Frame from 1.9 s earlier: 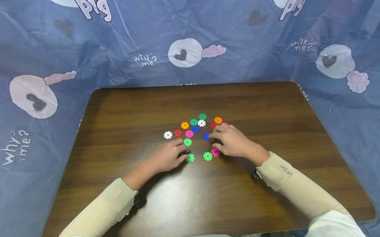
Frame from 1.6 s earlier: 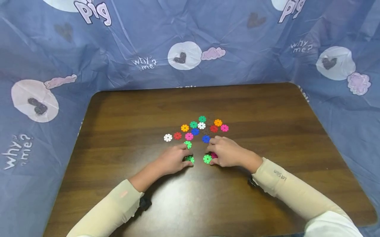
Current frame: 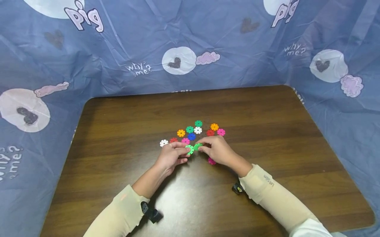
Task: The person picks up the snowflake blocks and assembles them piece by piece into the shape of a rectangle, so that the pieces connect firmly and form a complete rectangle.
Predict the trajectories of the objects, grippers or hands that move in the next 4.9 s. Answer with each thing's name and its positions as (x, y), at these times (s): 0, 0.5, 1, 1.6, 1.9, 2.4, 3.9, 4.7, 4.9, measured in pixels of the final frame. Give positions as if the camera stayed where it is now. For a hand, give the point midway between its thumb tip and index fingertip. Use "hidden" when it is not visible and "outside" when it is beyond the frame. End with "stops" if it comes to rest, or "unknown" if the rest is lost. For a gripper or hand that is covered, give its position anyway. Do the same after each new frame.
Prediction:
light green snowflake block: (189, 150) (192, 151) (192, 151) (196, 151) (199, 154) (197, 159) (200, 167) stops
light green snowflake block: (198, 147) (198, 147) (198, 146) (198, 145) (198, 148) (195, 151) (200, 161) stops
pink snowflake block: (212, 161) (212, 161) (212, 161) (212, 161) (212, 161) (212, 161) (201, 151) stops
left hand: (188, 146) (189, 147) (189, 147) (193, 148) (197, 148) (197, 150) (202, 158) (203, 158) (201, 154)

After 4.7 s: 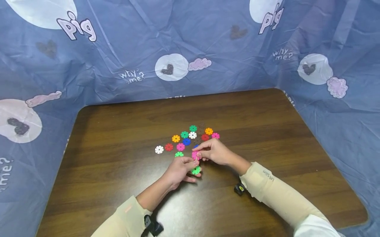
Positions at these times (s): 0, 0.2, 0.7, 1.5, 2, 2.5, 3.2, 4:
light green snowflake block: (197, 170) (196, 171) (193, 167) (194, 170) (191, 169) (191, 169) (191, 170) (191, 176)
brown snowflake block: (197, 141) (197, 141) (197, 141) (199, 144) (197, 147) (193, 149) (193, 150) hidden
left hand: (198, 161) (195, 157) (192, 154) stops
right hand: (193, 152) (192, 152) (204, 144) (198, 142) (196, 145) (193, 146) stops

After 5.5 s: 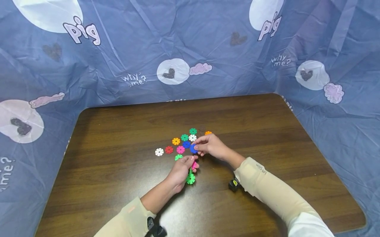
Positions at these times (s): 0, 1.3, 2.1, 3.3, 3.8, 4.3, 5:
brown snowflake block: (201, 133) (201, 133) (201, 135) (197, 141) (196, 145) (196, 148) (193, 150)
right hand: (191, 146) (191, 149) (197, 138) (195, 140) (195, 143) (194, 145) (190, 146)

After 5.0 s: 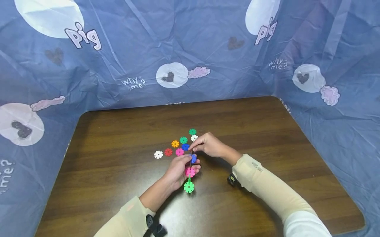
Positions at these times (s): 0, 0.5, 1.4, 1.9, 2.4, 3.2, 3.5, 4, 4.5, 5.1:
red snowflake block: hidden (204, 143) (205, 141) (204, 144) (196, 146) (193, 146) (192, 147) (190, 143) (191, 145) (190, 147)
pink snowflake block: hidden hidden hidden hidden hidden hidden hidden hidden (214, 142) (202, 141)
right hand: (189, 148) (200, 140) (200, 140) (201, 143) (193, 141) (191, 142) (190, 144) (198, 133) (211, 141) (199, 139)

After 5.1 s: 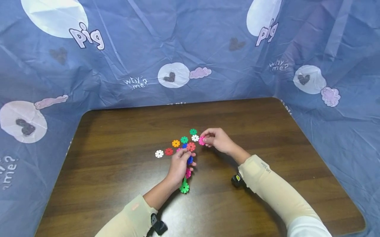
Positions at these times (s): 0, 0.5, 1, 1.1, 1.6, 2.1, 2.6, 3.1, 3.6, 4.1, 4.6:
pink snowflake block: (202, 141) (196, 140) (196, 141) (196, 141) (195, 142) (197, 142) (198, 141) (198, 141) (198, 142) (198, 142) (195, 144)

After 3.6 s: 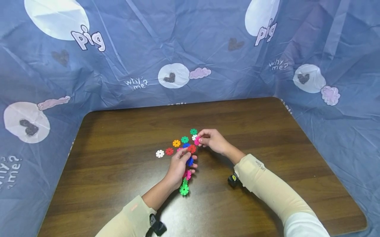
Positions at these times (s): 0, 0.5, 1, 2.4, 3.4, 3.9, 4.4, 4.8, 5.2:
light green snowflake block: (184, 190) (185, 190) (188, 187) (190, 189) (187, 191) (186, 191) (187, 193) (190, 191) (195, 191)
light green snowflake block: (185, 183) (186, 183) (188, 180) (189, 181) (187, 184) (186, 184) (187, 186) (189, 184) (193, 185)
red snowflake block: (192, 149) (193, 149) (188, 147) (185, 148) (186, 149) stops
pink snowflake block: (198, 142) (198, 142) (195, 143) (192, 146) (193, 150) (192, 150) stops
orange snowflake block: hidden hidden hidden (211, 134) (209, 141) (199, 148) (197, 150) stops
right hand: (196, 139) (195, 139) (195, 143) (190, 145) (207, 139) (198, 144) (196, 147) stops

